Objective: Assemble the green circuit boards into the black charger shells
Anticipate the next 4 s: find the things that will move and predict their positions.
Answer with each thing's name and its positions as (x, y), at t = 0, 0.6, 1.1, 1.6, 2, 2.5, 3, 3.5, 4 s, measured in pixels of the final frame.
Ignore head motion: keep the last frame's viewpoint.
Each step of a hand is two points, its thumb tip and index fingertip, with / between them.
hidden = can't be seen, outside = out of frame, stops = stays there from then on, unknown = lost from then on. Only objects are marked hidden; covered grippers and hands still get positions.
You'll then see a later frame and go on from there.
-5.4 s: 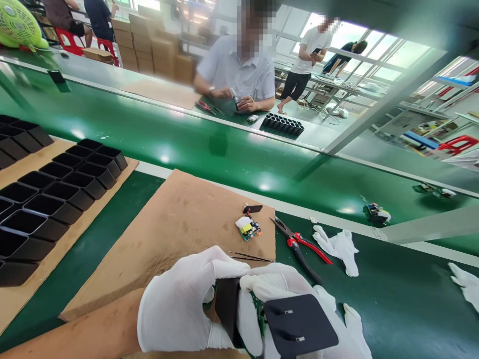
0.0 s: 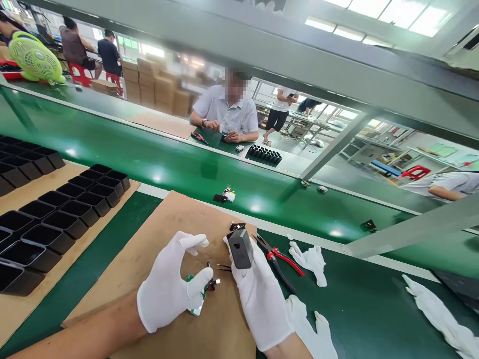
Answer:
black charger shell: (240, 248) (246, 257) (246, 330) (242, 351) (232, 346) (230, 344) (228, 341) (227, 344) (223, 343)
green circuit board with plug cover: hidden hidden (259, 319) (251, 345) (239, 341) (236, 340) (234, 340) (233, 341) (229, 338)
left hand: (204, 266)/(206, 241) (201, 261)/(205, 243) (183, 222)/(180, 217) (187, 228)/(184, 223) (188, 231)/(184, 224) (190, 234)/(186, 226) stops
right hand: (254, 245)/(243, 232) (258, 249)/(244, 239) (262, 352)/(253, 325) outside/(241, 336) outside/(244, 327) outside/(246, 331) outside/(244, 329) outside/(233, 329) outside/(228, 324)

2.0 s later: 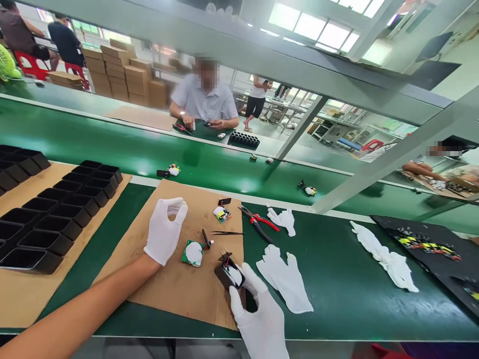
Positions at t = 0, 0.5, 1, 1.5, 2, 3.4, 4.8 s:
black charger shell: (229, 278) (227, 277) (226, 276) (225, 277) (223, 277) (219, 269) (223, 278)
green circuit board with plug cover: (234, 274) (232, 274) (230, 274) (229, 274) (226, 273) (223, 263) hidden
left hand: (186, 204)/(181, 201) (188, 206)/(183, 202) (188, 206)/(183, 203) (188, 207)/(184, 203) (189, 207)/(185, 203) (196, 214)/(194, 210) (193, 213)/(190, 209)
right hand: (238, 287)/(236, 265) (235, 286)/(238, 266) (232, 286)/(237, 266) (232, 286)/(229, 266) (230, 287)/(225, 264) (218, 286)/(222, 263) (232, 283)/(231, 270)

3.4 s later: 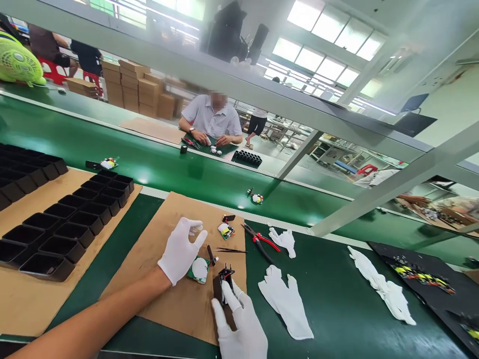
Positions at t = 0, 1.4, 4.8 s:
black charger shell: (222, 288) (226, 298) hidden
right hand: (220, 306)/(225, 282) (235, 304)/(233, 290) unknown

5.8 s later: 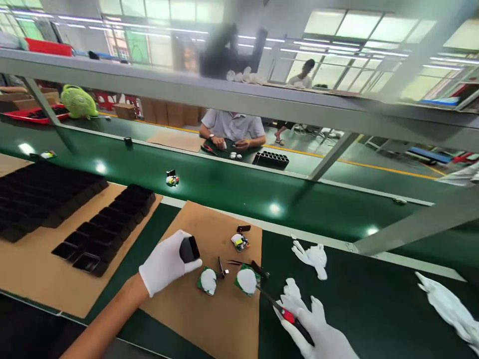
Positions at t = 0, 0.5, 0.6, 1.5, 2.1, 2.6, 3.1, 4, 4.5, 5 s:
black charger shell: (189, 249) (198, 225) (199, 224) (192, 238) stops
green circuit board with plug cover: hidden (243, 290) (243, 286) (243, 280) stops
green circuit board with plug cover: (239, 241) (239, 241) (239, 241) (238, 232) (249, 234) hidden hidden (232, 267) (230, 268) (231, 276)
black charger shell: (90, 264) (90, 264) (90, 264) (90, 264) (83, 264) (227, 273) (228, 277) (224, 285) (223, 282) (231, 283)
red and black pliers: hidden (282, 317) (283, 314) (288, 284) stops
left hand: (196, 257)/(190, 245) (209, 231)/(203, 225) (208, 231)/(203, 224) (192, 252)/(189, 224) (98, 260)/(90, 265) (227, 288)/(232, 252) (230, 273)/(235, 264) (220, 296)/(236, 267) (224, 290)/(234, 271) unknown

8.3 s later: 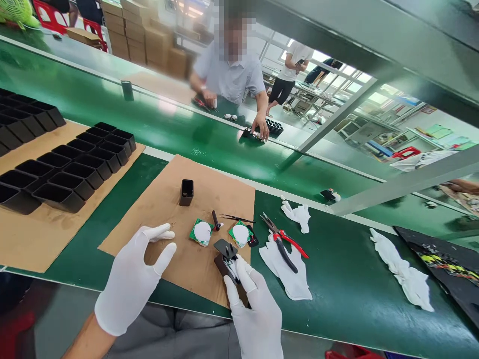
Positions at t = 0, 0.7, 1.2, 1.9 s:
black charger shell: (228, 270) (227, 266) (247, 284) (221, 270)
right hand: (233, 277)/(234, 256) (236, 281)/(236, 266) (255, 280)/(241, 270) (227, 279)/(224, 262)

